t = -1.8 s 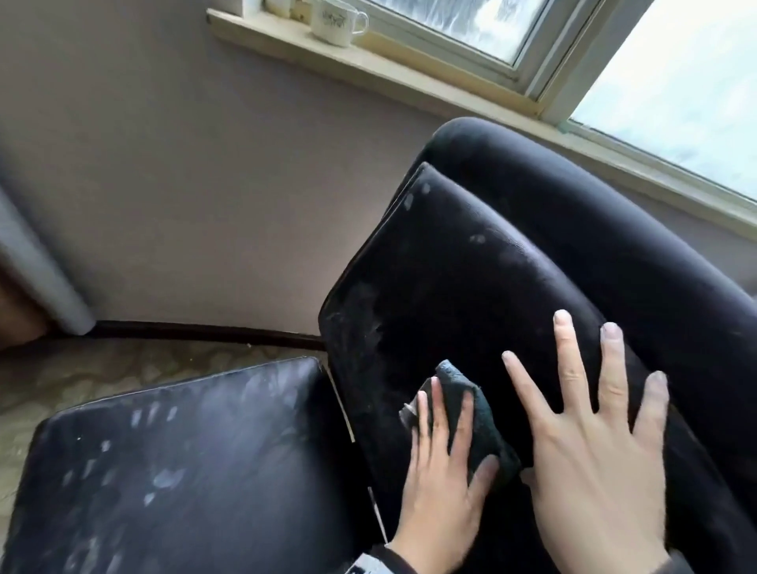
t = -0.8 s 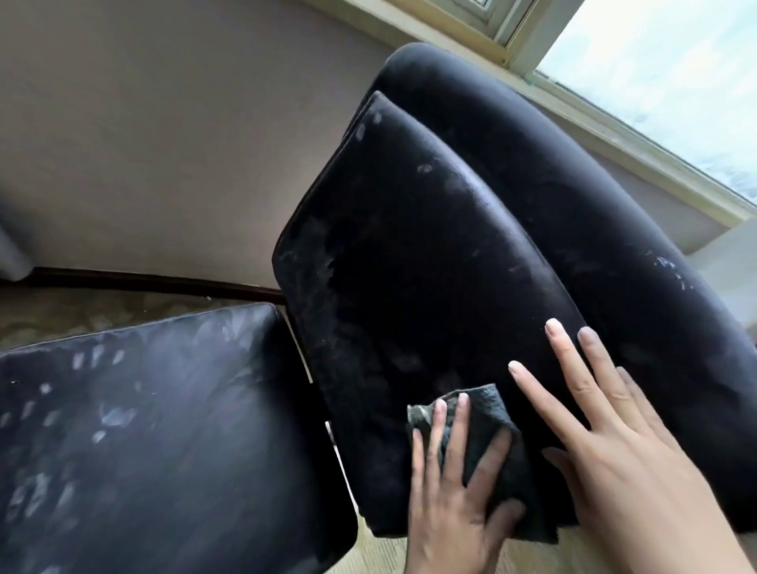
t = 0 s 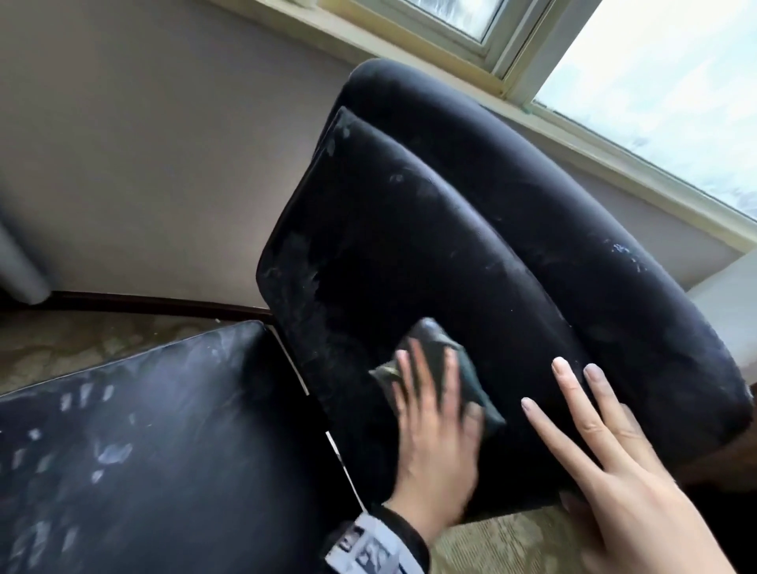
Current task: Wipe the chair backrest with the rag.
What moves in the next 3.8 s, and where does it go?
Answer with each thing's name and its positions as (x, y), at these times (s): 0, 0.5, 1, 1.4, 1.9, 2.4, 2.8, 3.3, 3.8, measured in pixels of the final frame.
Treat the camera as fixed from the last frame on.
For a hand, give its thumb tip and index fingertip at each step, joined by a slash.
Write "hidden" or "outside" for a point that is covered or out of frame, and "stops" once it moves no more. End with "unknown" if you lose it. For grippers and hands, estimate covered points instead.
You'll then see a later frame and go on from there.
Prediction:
green cleaning rag: (435, 379) (426, 313) (402, 308) (399, 302) (356, 260) (274, 208) (182, 208) outside outside
black leather swivel chair: (444, 314) (444, 314) (444, 314) (440, 299) (377, 250) (239, 182) (97, 157) outside outside
left hand: (476, 407)/(449, 347) (465, 351)/(453, 290) (385, 201)/(444, 144) (454, 158)/(464, 91) (364, 143)/(398, 28) (161, 109)/outside outside outside outside
right hand: (585, 466)/(532, 396) (484, 407)/(459, 369) (444, 366)/(440, 321) (431, 359)/(438, 313) (387, 315)/(382, 270) (293, 246)/(289, 202) (190, 236)/(195, 206) outside outside

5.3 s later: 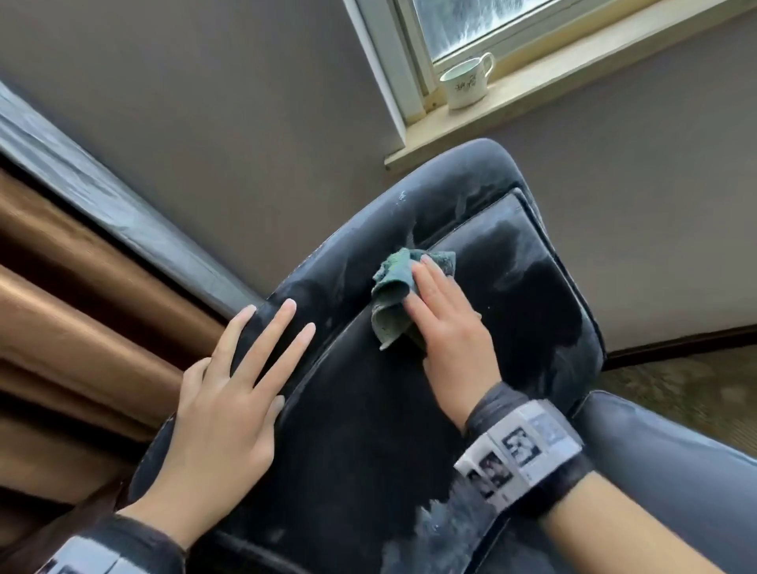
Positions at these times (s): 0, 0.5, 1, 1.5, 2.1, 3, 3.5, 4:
green cleaning rag: (408, 292) (437, 378) (523, 453) (514, 435) (543, 432) (575, 402) (586, 335) (557, 318)
left hand: (270, 404)/(307, 326) (320, 423)/(326, 360) (332, 435)/(332, 353) (406, 375)/(395, 246) (389, 452)/(451, 339) (378, 451)/(441, 343) (397, 427)/(452, 318) (391, 426)/(448, 318)
right hand: (441, 304)/(401, 283) (446, 439)/(434, 370) (490, 483)/(509, 439) (494, 480)/(508, 416) (523, 463)/(530, 431) (531, 431)/(559, 398) (559, 386)/(581, 319) (549, 386)/(549, 308)

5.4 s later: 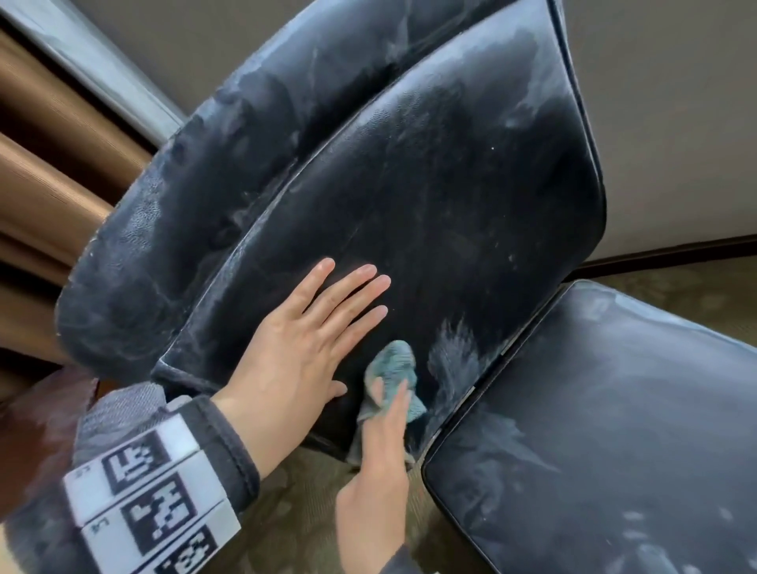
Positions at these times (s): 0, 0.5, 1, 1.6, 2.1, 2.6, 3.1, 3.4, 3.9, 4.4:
green cleaning rag: (390, 391) (398, 391) (405, 392) (449, 337) (460, 332) (482, 340) (525, 323) (509, 328) (439, 327) (508, 271)

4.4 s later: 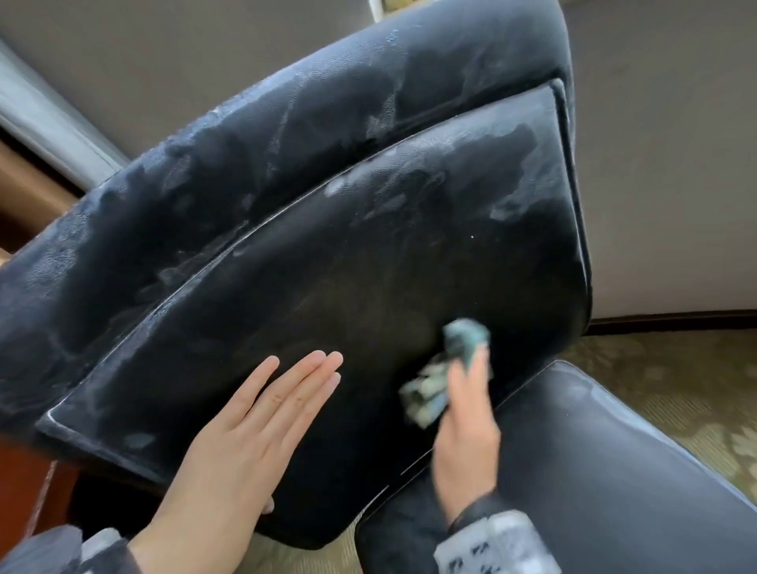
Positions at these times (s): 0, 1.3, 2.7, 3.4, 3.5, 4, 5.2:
green cleaning rag: (447, 369) (350, 382) outside hidden hidden hidden hidden
black leather swivel chair: (331, 290) (331, 290) (232, 410) outside outside hidden hidden
left hand: (223, 543)/(307, 373) (213, 493)/(275, 345) outside unknown
right hand: (450, 353)/(452, 321) (350, 408)/(345, 355) outside unknown

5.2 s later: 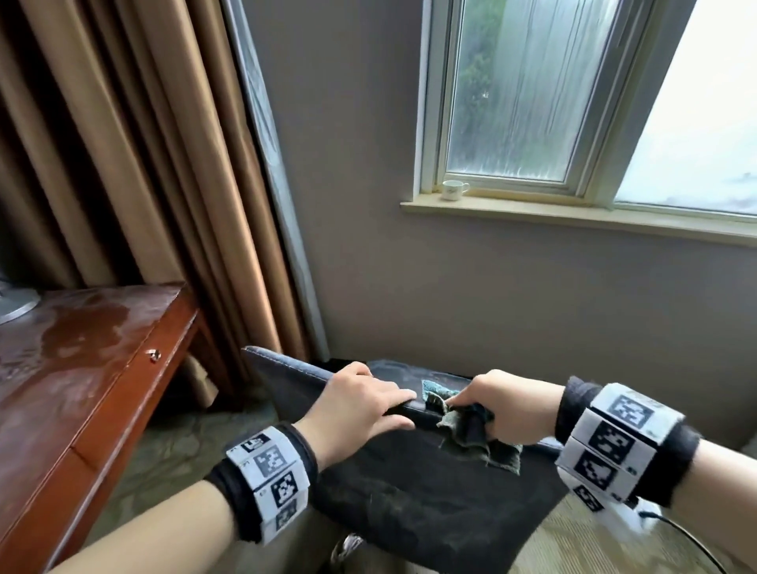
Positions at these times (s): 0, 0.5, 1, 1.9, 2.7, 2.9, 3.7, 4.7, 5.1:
green cleaning rag: (467, 424) (578, 388) (610, 347) (507, 454) (451, 476) (508, 433) (484, 477) (443, 472) (458, 461)
black leather swivel chair: (420, 462) (509, 479) (521, 470) (527, 513) stops
left hand: (416, 422)/(405, 408) (446, 423)/(435, 395) (464, 459)/(520, 405) (482, 434)/(528, 399) (404, 481)/(428, 448) (411, 479)/(422, 459) (416, 501)/(446, 478) (401, 494)/(415, 494) (396, 491)/(425, 475)
right hand: (475, 419)/(445, 425) (608, 379)/(547, 382) (648, 351)/(601, 339) (515, 458)/(507, 443) (457, 487)/(441, 465) (522, 438)/(512, 412) (492, 493)/(471, 466) (454, 489)/(429, 463) (475, 476)/(449, 451)

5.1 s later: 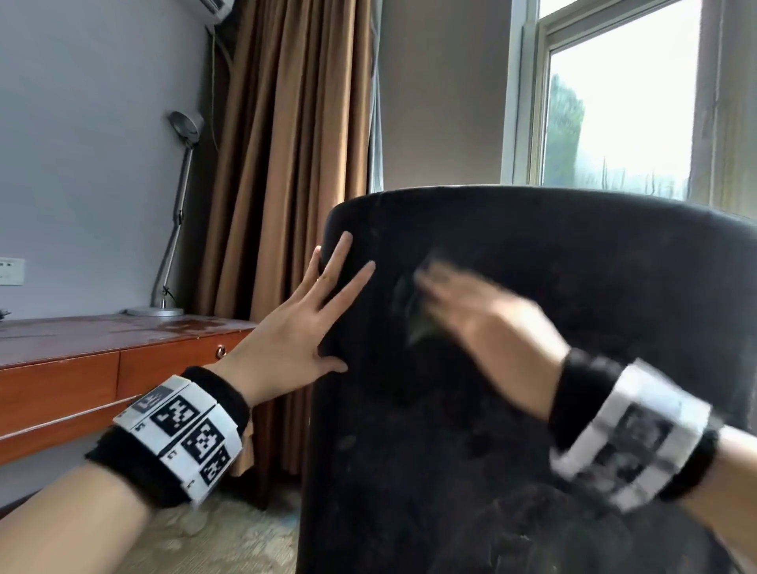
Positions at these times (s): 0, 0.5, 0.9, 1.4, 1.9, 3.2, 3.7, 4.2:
green cleaning rag: (428, 302) (513, 266) (593, 250) (579, 319) (579, 400) (601, 400) (621, 419) (671, 378)
left hand: (349, 370)/(370, 259) (369, 393)/(383, 278) (416, 406)/(433, 295) (423, 404)/(441, 291) (462, 390)/(485, 291) (482, 377)/(482, 292) (501, 386)/(491, 296) (518, 392)/(523, 305)
right hand: (447, 319)/(423, 302) (533, 277)/(497, 271) (618, 285)/(577, 261) (612, 344)/(567, 317) (598, 417)/(563, 392) (638, 422)/(591, 386) (673, 470)/(612, 412) (707, 436)/(662, 379)

